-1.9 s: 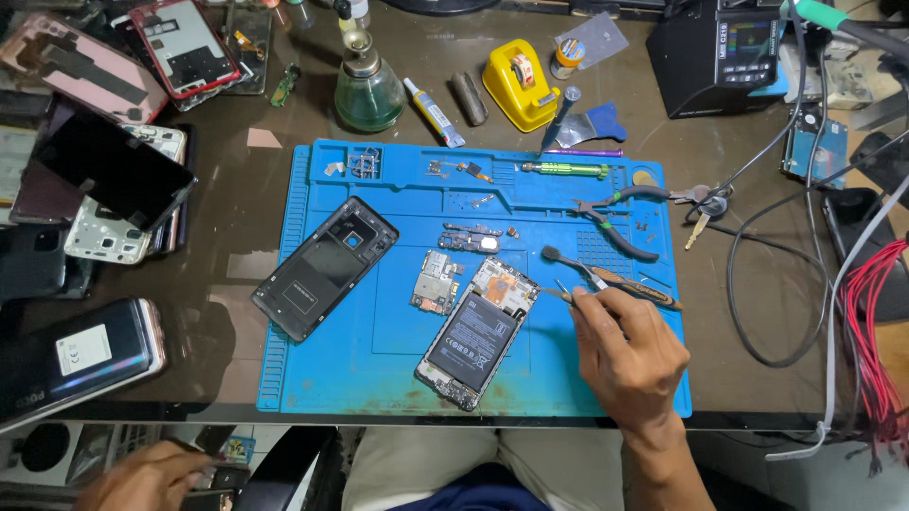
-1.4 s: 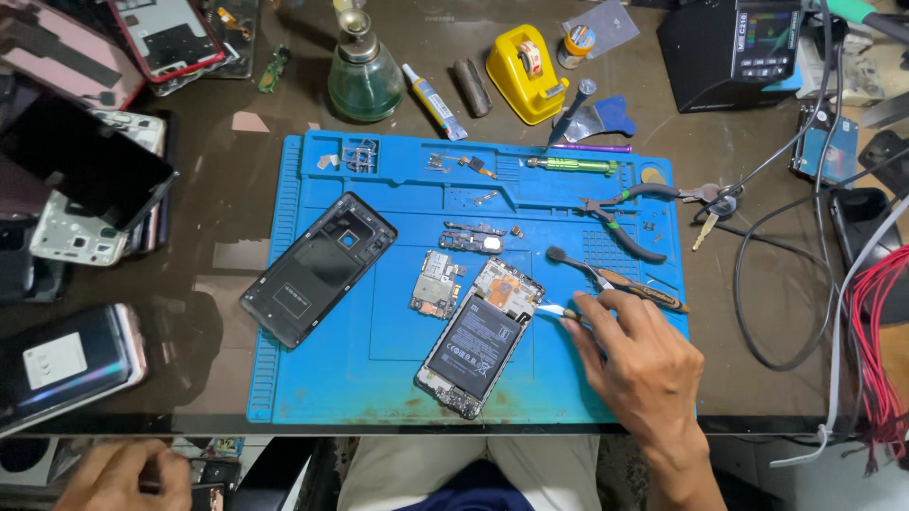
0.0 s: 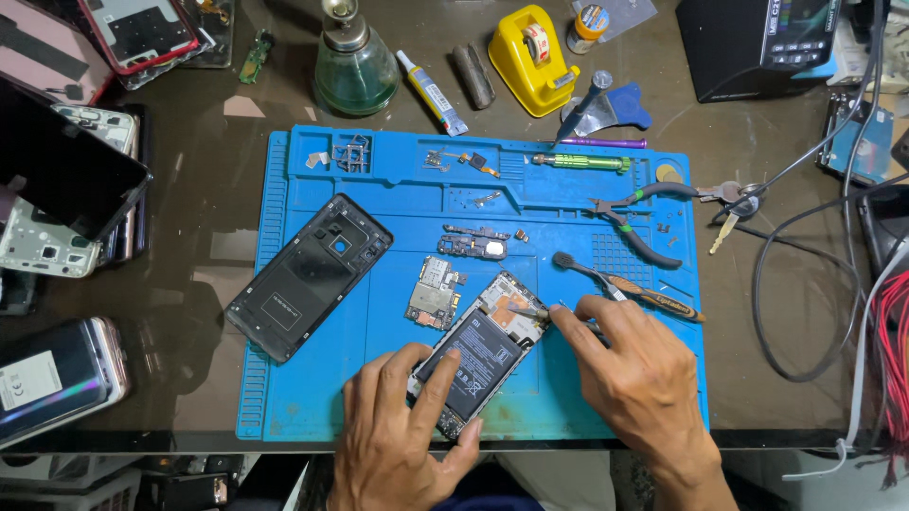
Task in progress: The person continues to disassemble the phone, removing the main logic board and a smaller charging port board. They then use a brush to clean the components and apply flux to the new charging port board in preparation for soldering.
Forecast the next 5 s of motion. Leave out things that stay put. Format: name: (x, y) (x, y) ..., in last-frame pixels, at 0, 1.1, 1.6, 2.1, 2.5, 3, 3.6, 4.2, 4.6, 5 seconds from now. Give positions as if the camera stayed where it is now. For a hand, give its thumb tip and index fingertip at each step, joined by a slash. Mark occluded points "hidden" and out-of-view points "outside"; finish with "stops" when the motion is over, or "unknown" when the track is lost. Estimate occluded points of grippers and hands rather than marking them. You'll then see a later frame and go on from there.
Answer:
opened phone chassis with battery: (480, 353) (479, 354) (478, 356) (475, 358) (483, 365) (482, 355) (447, 353) (252, 242) (312, 251) (452, 393)
metal craft knife: (541, 314) (539, 307) (539, 308) (537, 307) (544, 306) (589, 304) (586, 305) (569, 304) (565, 305) (575, 299)
left hand: (474, 422)/(454, 354) (475, 419)/(453, 354) (478, 424)/(452, 361) (483, 430)/(453, 367) (455, 352)/(466, 328) (490, 407)/(451, 350) (451, 408)/(418, 329) (206, 259)/(266, 250) (289, 326)/(280, 239) (445, 451)/(435, 368)
right hand: (587, 316)/(557, 311) (581, 313)/(550, 305) (574, 320)/(552, 312) (572, 327)/(553, 315) (580, 330)/(560, 315) (619, 337)/(614, 319) (603, 345)/(597, 329) (580, 345)/(577, 325) (580, 341)/(574, 325) (594, 332)/(586, 309)

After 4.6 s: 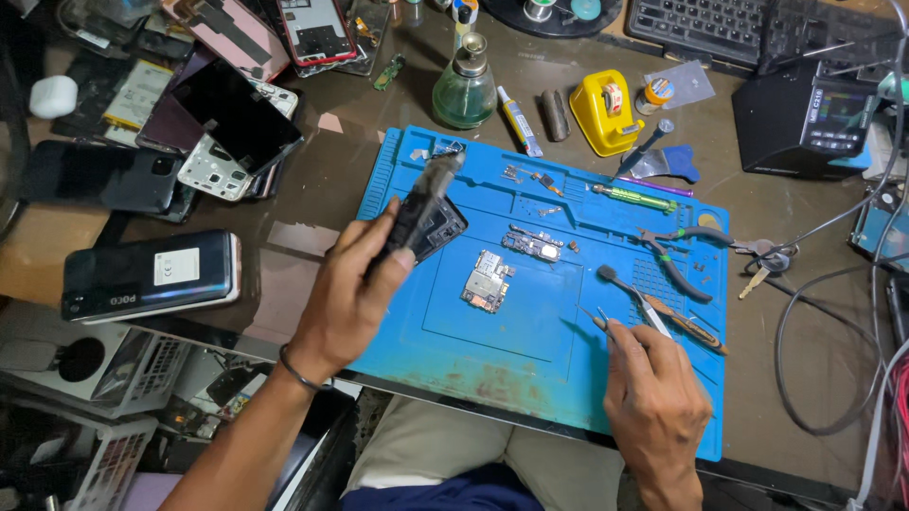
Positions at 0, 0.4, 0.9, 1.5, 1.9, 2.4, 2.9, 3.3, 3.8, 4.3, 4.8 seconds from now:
opened phone chassis with battery: (418, 213) (497, 362) (511, 370) (511, 370) (511, 370) (517, 372) (533, 340) (537, 316) (525, 351) (572, 372) (535, 352)
metal craft knife: (601, 324) (615, 318) (559, 317) (578, 312) (590, 305) (622, 311) stops
left hand: (403, 253)/(396, 199) (485, 405)/(496, 323) (521, 339)/(516, 291) (396, 205)/(432, 167) (503, 342)/(508, 297) (504, 408)/(511, 342) (531, 386)/(520, 295) (521, 342)/(516, 307) (517, 356)/(508, 316) (450, 282)/(452, 270) (467, 275)/(468, 271)
right hand: (615, 341)/(613, 324) (630, 334)/(627, 310) (581, 339)/(575, 319) (593, 336)/(595, 314) (608, 316)/(605, 304) (612, 356)/(617, 342) (599, 389)/(607, 405) (542, 381)/(552, 333) (509, 404)/(561, 319) (571, 414)/(582, 337) (577, 380)/(587, 309)

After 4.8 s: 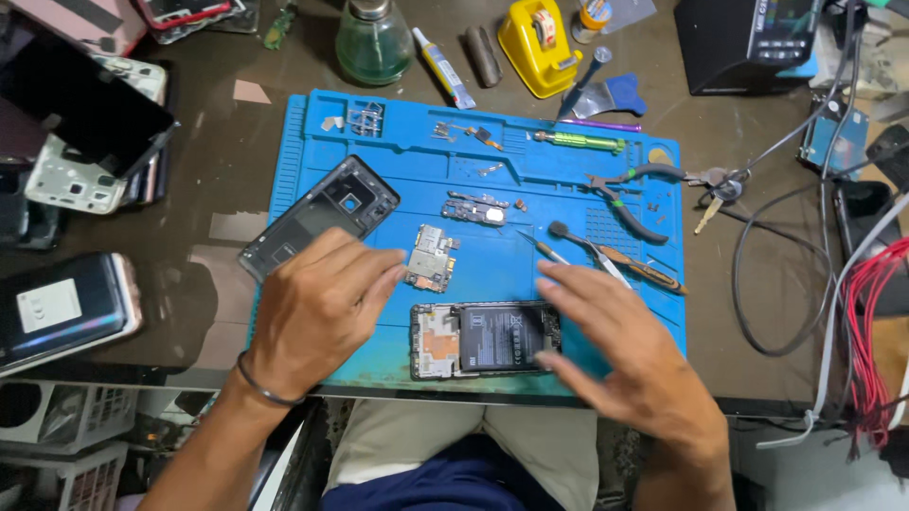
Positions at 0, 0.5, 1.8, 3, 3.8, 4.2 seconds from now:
opened phone chassis with battery: (487, 339) (503, 335) (483, 337) (502, 335) (501, 289) (506, 285)
main logic board with silver shields: (430, 258) (430, 258) (440, 262) (336, 210) stops
left hand: (400, 266)/(401, 261) (467, 378)/(475, 281) (438, 267)/(456, 230) (504, 369)/(526, 298) (499, 329)/(537, 271) (506, 330)/(533, 270)
right hand: (536, 361)/(537, 285) (594, 356)/(606, 348) (558, 338)/(559, 339) (532, 371)/(547, 327) (575, 305)/(574, 290) (564, 306)/(554, 283)

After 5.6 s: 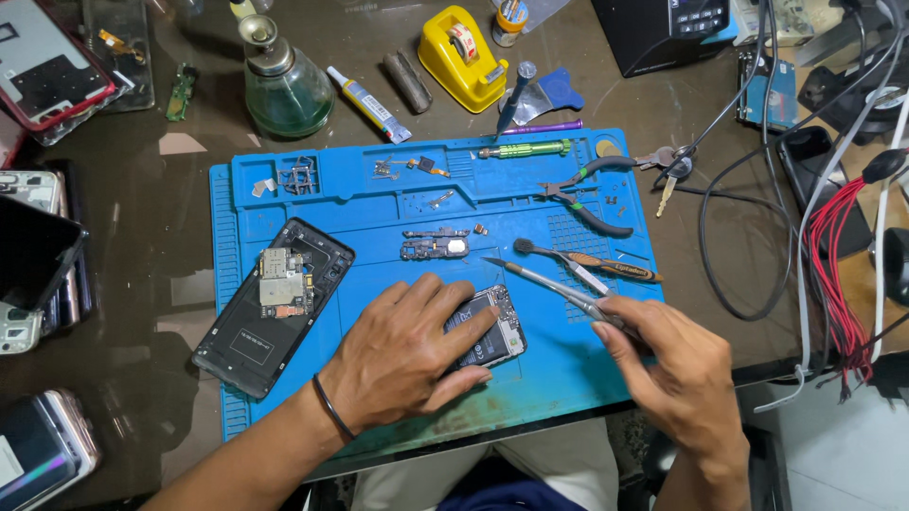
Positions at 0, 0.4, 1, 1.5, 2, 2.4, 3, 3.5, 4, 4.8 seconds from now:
opened phone chassis with battery: (469, 335) (469, 334) (470, 334) (471, 334) (472, 334) (485, 332) (490, 329) (482, 334) (475, 332) (482, 330)
silver precision screwdriver: (611, 319) (630, 347) (576, 323) (568, 332) (557, 325) (555, 330) (541, 324) (539, 332) (568, 333) (619, 342)
left hand: (489, 377)/(491, 311) (487, 377)/(490, 310) (486, 375)/(491, 310) (488, 376)/(491, 308) (487, 374)/(487, 310) (482, 376)/(480, 310) (483, 375)/(478, 310) (486, 375)/(487, 307) (503, 372)/(514, 310) (531, 357)/(520, 325)
right hand: (601, 329)/(602, 307) (624, 352)/(626, 339) (566, 329)/(572, 318) (554, 342)/(588, 310) (559, 344)/(559, 321) (561, 344)/(556, 305) (558, 329)/(547, 300) (550, 339)/(525, 317) (564, 323)/(554, 302) (599, 333)/(597, 310)

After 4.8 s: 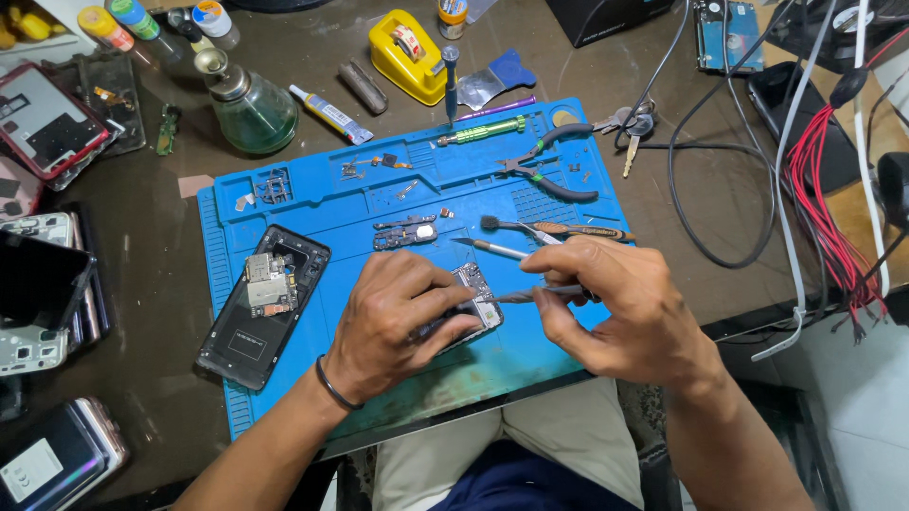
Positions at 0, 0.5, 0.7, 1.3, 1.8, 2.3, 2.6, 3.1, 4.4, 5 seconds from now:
opened phone chassis with battery: (452, 309) (421, 328) (421, 328) (421, 328) (441, 319) (436, 318) (439, 318) stops
silver precision screwdriver: (547, 294) (534, 270) (545, 281) (536, 293) (521, 261) stops
left hand: (483, 324)/(472, 296) (333, 256)/(303, 271) (281, 260)/(265, 262) (380, 208)/(377, 182) (468, 356)/(432, 285) (455, 345)/(423, 308) (456, 345)/(428, 314) (459, 336)/(437, 317) (465, 331)/(441, 325) (463, 336)/(436, 316)
right hand: (539, 291)/(529, 268) (555, 283)/(543, 269) (554, 295)/(539, 274) (558, 305)/(532, 301) (506, 310)/(501, 294) (481, 302)/(484, 290) (485, 307)/(488, 306) (493, 306)/(498, 306) stops

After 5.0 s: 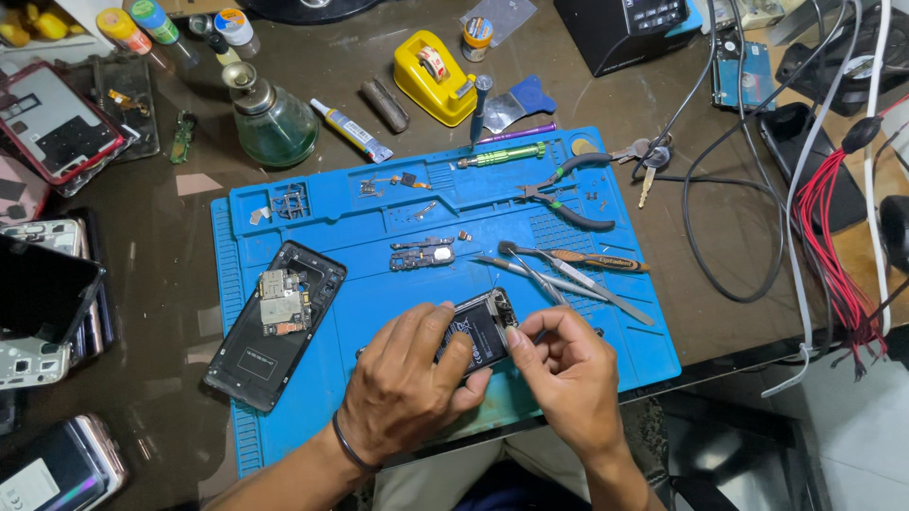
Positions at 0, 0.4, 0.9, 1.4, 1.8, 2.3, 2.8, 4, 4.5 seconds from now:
opened phone chassis with battery: (463, 338) (439, 331) (284, 309) (261, 326) stops
small charging port board: (507, 318) (541, 309) (538, 319) (488, 237) (443, 188) (457, 206) (453, 206) (475, 186) (468, 199)
left hand: (486, 364)/(460, 342) (471, 359)/(430, 325) (308, 330)/(256, 317) (500, 269)/(482, 231) (431, 184)/(429, 177) (454, 222)/(446, 196) (447, 218)/(444, 199) (353, 178)/(368, 155) (424, 195)/(420, 159)
right hand: (512, 336)/(519, 337) (547, 327)/(563, 311) (546, 344)/(533, 330) (505, 256)/(497, 219) (456, 198)/(442, 175) (478, 202)/(469, 184) (475, 204)/(465, 189) (502, 171)/(491, 158) (494, 187)/(484, 177)

